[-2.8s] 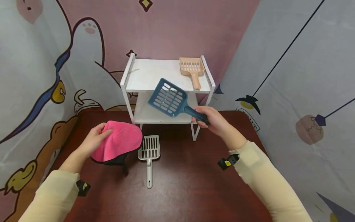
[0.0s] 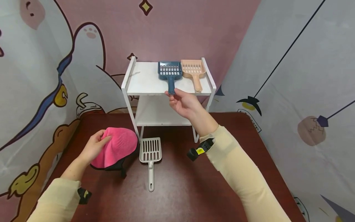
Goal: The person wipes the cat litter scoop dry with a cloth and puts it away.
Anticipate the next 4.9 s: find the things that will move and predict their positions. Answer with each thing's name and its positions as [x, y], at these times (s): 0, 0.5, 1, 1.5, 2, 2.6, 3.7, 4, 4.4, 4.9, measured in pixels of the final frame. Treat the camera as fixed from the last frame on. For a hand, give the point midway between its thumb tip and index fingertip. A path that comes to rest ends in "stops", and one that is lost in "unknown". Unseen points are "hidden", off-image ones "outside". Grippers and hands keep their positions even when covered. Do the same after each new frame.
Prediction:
white litter scoop: [151, 158] [151, 158] [151, 158] [151, 158] [151, 158] [151, 158] [151, 158] [154, 156] [158, 154] [159, 156]
right hand: [176, 88] [176, 93] [174, 91] [176, 95] [170, 133] [163, 158] [163, 160] [168, 158] [166, 162] [169, 162]

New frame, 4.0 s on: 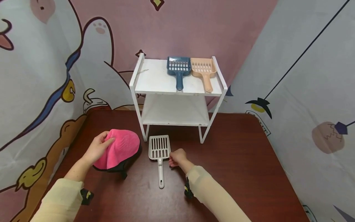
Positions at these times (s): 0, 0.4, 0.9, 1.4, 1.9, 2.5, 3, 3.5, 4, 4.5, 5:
white litter scoop: [160, 155] [164, 154] [165, 156] [173, 153] [176, 154] [171, 153] [171, 151] [172, 151] [168, 157] [165, 159] [168, 156]
pink and black cloth: [117, 150] [120, 150] [119, 150] [120, 149] [130, 148] [153, 154] [154, 154] [138, 149] [144, 146] [153, 152] [149, 149]
left hand: [118, 137] [121, 136] [119, 136] [120, 136] [134, 134] [168, 148] [170, 152] [150, 143] [156, 137] [167, 146] [160, 144]
right hand: [174, 158] [171, 163] [174, 163] [183, 157] [188, 156] [180, 155] [180, 152] [184, 153] [180, 159] [176, 159] [179, 158]

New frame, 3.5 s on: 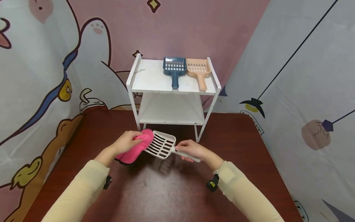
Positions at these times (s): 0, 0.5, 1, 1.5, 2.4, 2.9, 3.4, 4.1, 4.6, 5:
white litter scoop: [168, 148] [164, 154] [162, 155] [164, 153] [172, 148] [173, 148] [173, 145] [170, 144] [171, 142] [172, 146]
pink and black cloth: [134, 147] [141, 144] [150, 149] [146, 147] [133, 147] [135, 150] [135, 151] [137, 151] [133, 149] [132, 147]
left hand: [147, 141] [152, 135] [163, 144] [157, 142] [139, 134] [145, 139] [148, 143] [150, 144] [140, 137] [140, 135]
right hand: [180, 151] [176, 156] [172, 157] [175, 156] [187, 156] [188, 155] [187, 150] [184, 151] [187, 150] [189, 152]

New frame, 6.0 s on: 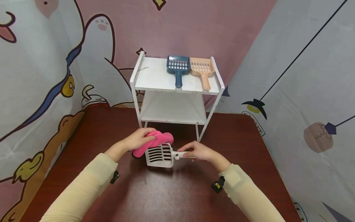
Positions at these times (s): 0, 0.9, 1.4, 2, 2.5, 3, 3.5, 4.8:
white litter scoop: [168, 155] [171, 150] [169, 151] [173, 149] [177, 147] [178, 140] [175, 122] [157, 85]
pink and black cloth: [151, 143] [142, 143] [147, 145] [142, 146] [138, 146] [126, 145] [115, 142] [112, 145]
left hand: [162, 137] [152, 134] [157, 135] [153, 135] [147, 134] [129, 131] [116, 129] [111, 132]
right hand: [184, 155] [191, 152] [189, 152] [193, 150] [197, 149] [200, 142] [199, 125] [177, 98]

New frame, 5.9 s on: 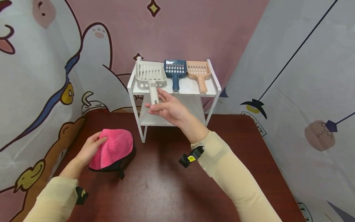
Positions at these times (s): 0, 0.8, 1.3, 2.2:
white litter scoop: [151, 80] [150, 75] [148, 71] [149, 69]
right hand: [157, 95] [152, 90] [148, 94] [155, 92]

